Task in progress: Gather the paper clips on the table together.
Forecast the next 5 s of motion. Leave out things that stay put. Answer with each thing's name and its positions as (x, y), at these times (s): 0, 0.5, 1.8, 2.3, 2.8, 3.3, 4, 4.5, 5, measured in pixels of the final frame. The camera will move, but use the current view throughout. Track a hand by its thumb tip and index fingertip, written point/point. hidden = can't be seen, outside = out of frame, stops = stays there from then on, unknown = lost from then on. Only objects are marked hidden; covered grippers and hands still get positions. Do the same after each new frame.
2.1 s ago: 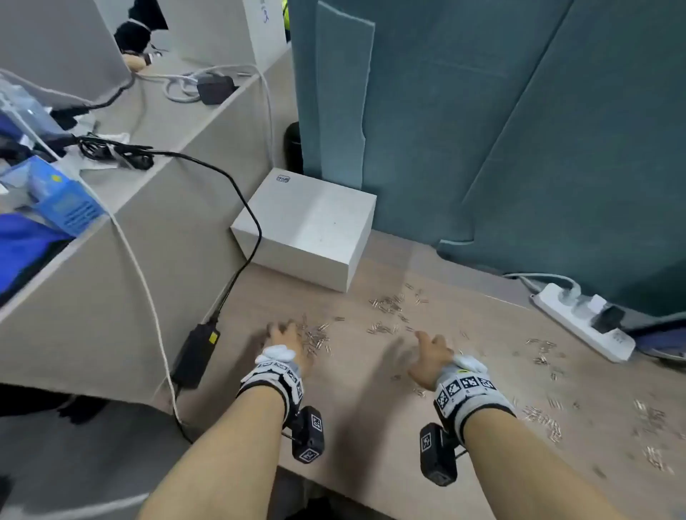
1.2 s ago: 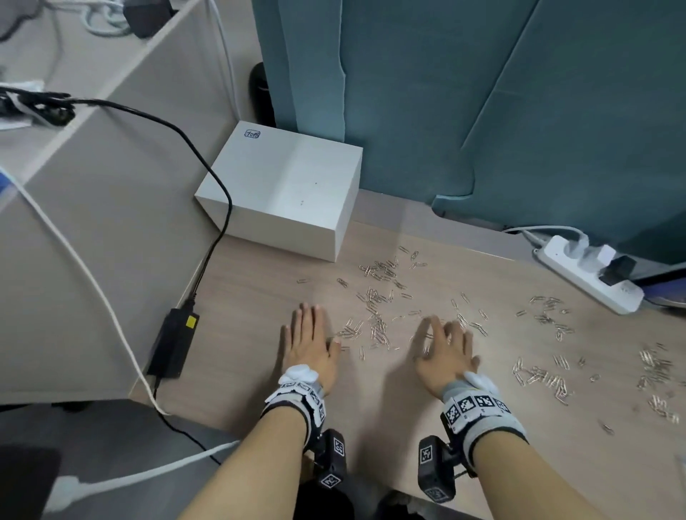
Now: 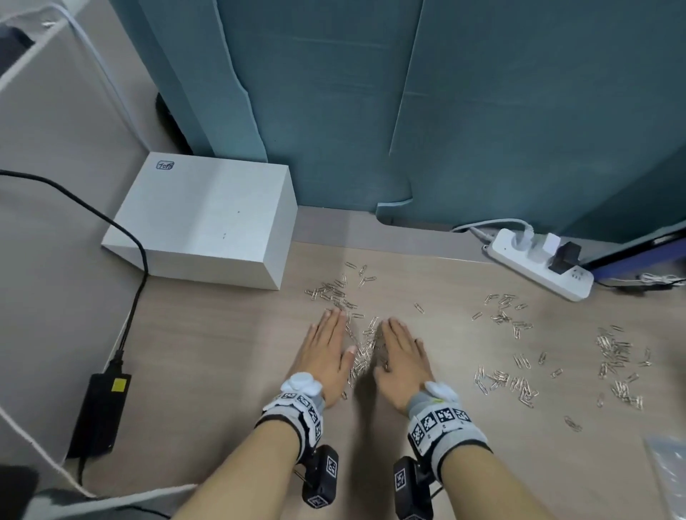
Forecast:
silver paper clips: (362, 343) (359, 333) (402, 353) (450, 368) (494, 358) (479, 375) (484, 332) (499, 331) (547, 376)
left hand: (350, 345)/(344, 313) (352, 282)/(356, 259) (417, 374)/(398, 331) (412, 330)/(390, 300) (493, 363)/(483, 327) (515, 341)/(521, 310) (622, 357)/(630, 327) (606, 377)/(624, 354) (553, 365)/(557, 347)
right hand: (379, 365)/(385, 318) (375, 301)/(371, 262) (481, 399)/(504, 361) (521, 406)/(541, 361) (536, 406)/(539, 360) (550, 363)/(565, 323) (654, 384)/(681, 357) (610, 395)/(639, 367) (573, 407)/(601, 377)

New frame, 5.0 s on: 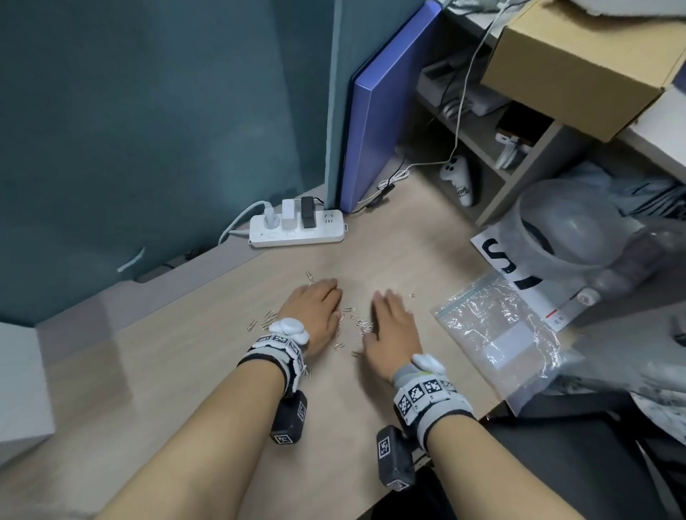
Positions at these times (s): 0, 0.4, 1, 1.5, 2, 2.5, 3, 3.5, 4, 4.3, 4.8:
silver paper clips: (343, 322) (334, 324) (328, 365) (302, 364) (285, 372) (272, 390) (265, 397) (247, 407) (243, 408) (256, 400) (280, 388)
left hand: (338, 311)/(340, 290) (329, 313)/(325, 282) (339, 331)/(347, 302) (298, 363)/(306, 349) (264, 366)/(288, 334) (262, 360)/(275, 324) (262, 439)/(250, 361) (241, 457)/(239, 382) (265, 440)/(236, 402) (301, 432)/(264, 393) (279, 365)/(286, 329)
right hand: (370, 333)/(379, 292) (361, 347)/(376, 302) (360, 371)/(371, 322) (327, 379)/(319, 362) (319, 371)/(301, 337) (311, 367)/(289, 332) (340, 381)/(340, 352) (298, 375)/(297, 346) (290, 393)/(284, 371) (354, 387)/(350, 363) (326, 390)/(314, 347)

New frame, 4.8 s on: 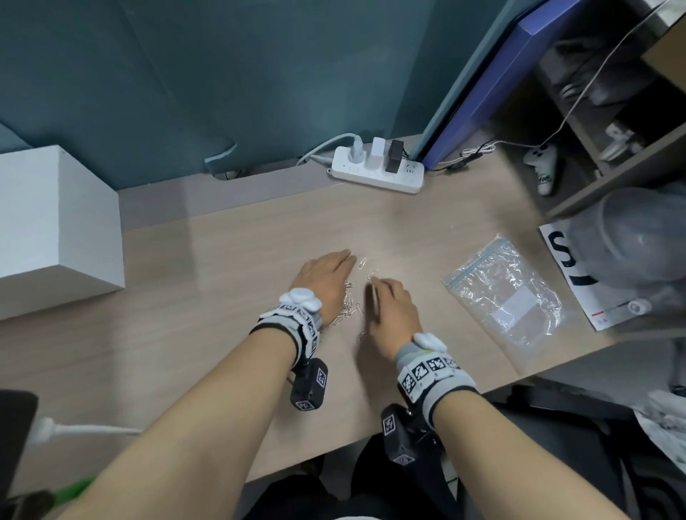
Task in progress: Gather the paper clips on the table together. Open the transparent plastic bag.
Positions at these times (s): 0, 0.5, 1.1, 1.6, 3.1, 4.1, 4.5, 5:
silver paper clips: (347, 300) (348, 302) (320, 299) (321, 296) (330, 293) stops
transparent zip plastic bag: (507, 298) (507, 298) (507, 298) (507, 298) (447, 258) (447, 258) (451, 254) (457, 253)
left hand: (339, 286)/(351, 256) (347, 311)/(360, 281) (316, 335)/(309, 268) (323, 317)/(314, 276) (418, 268)/(410, 261) (426, 266)/(421, 264) (422, 251)/(430, 246) (430, 250)/(439, 246)
right hand: (377, 319)/(373, 280) (378, 311)/(367, 289) (332, 325)/(350, 277) (340, 309)/(332, 274) (421, 268)/(414, 261) (429, 256)/(429, 257) (435, 247)/(439, 243) (442, 241)/(445, 238)

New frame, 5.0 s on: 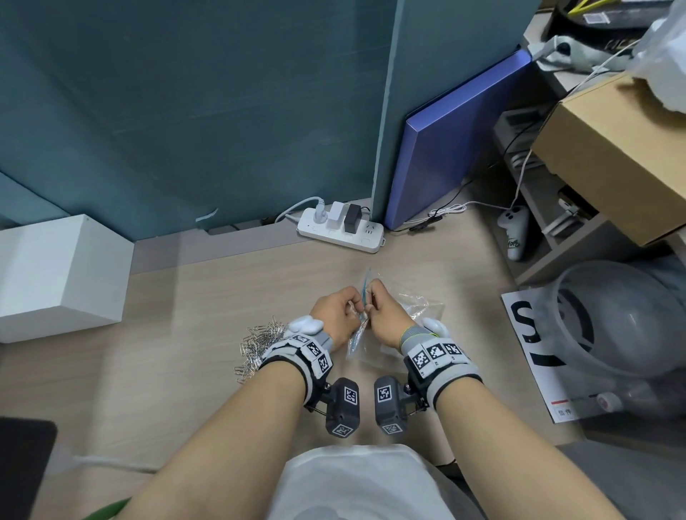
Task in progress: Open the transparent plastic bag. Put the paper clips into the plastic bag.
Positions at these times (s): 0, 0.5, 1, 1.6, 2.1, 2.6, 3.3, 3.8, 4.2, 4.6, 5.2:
silver paper clips: (259, 346) (259, 346) (259, 346) (259, 346) (259, 346) (259, 346) (259, 346) (259, 346) (259, 346) (274, 350) (276, 351)
transparent zip plastic bag: (386, 319) (386, 323) (378, 324) (368, 322) (365, 316) (367, 315) (369, 308) (366, 308) (359, 314) (341, 325) (321, 335)
left hand: (353, 316)/(361, 313) (360, 323)/(363, 313) (342, 319)/(349, 312) (363, 316)/(356, 303) (351, 320)/(352, 322) (345, 327)/(356, 319) (369, 321)/(367, 302) (367, 331)/(360, 303) (364, 316)/(364, 297) (294, 338)/(278, 312) (269, 354)/(269, 345)
right hand: (371, 307)/(370, 305) (373, 312)/(368, 308) (379, 313)/(372, 307) (375, 308)/(378, 319) (376, 319)/(370, 313) (387, 327)/(374, 318) (372, 339)/(371, 304) (367, 334)/(369, 299) (374, 317)/(374, 308) (365, 324)/(367, 310) (344, 332)/(348, 318)

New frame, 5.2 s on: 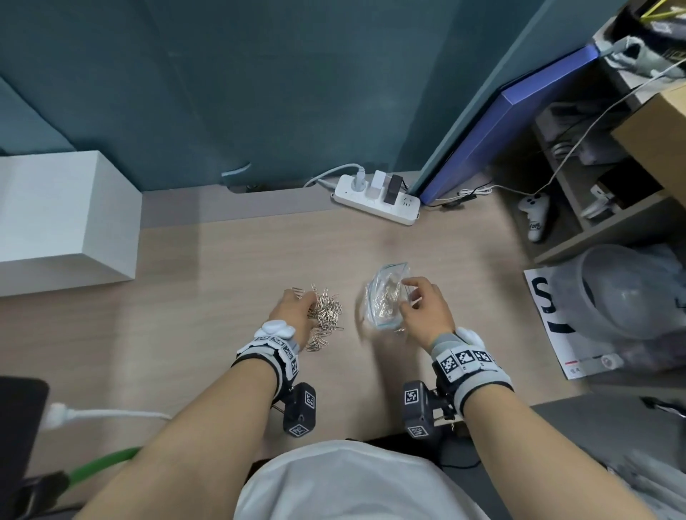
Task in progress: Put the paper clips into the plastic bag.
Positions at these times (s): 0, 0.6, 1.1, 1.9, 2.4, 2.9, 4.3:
silver paper clips: (322, 315) (301, 305) (329, 316) (329, 312) (300, 305) (325, 311) (316, 319)
left hand: (312, 318)/(313, 309) (372, 285)/(371, 283) (342, 304)/(333, 287) (321, 312)/(320, 308) (381, 299)/(387, 285) (347, 334)/(338, 295) (320, 350)/(305, 303)
right hand: (401, 297)/(402, 285) (395, 292)/(393, 278) stops

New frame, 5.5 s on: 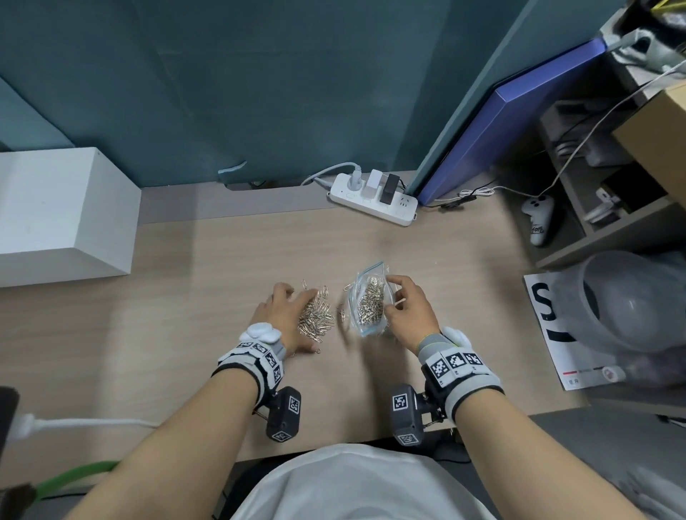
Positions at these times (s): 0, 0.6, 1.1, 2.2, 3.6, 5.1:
silver paper clips: (314, 315) (315, 324) (346, 307) (302, 310) (302, 328) (297, 337)
transparent zip plastic bag: (370, 300) (370, 299) (371, 298) (385, 297) (365, 294) (366, 299)
left hand: (319, 348)/(316, 293) (311, 324)/(310, 321) (369, 304)/(368, 291) (350, 332)/(349, 318) (301, 355)/(316, 317) (277, 374)/(302, 313)
right hand: (391, 307)/(385, 280) (390, 305)/(384, 279) (385, 302)/(380, 275) (409, 304)/(400, 276) (377, 295)/(381, 268) (379, 308)/(385, 279)

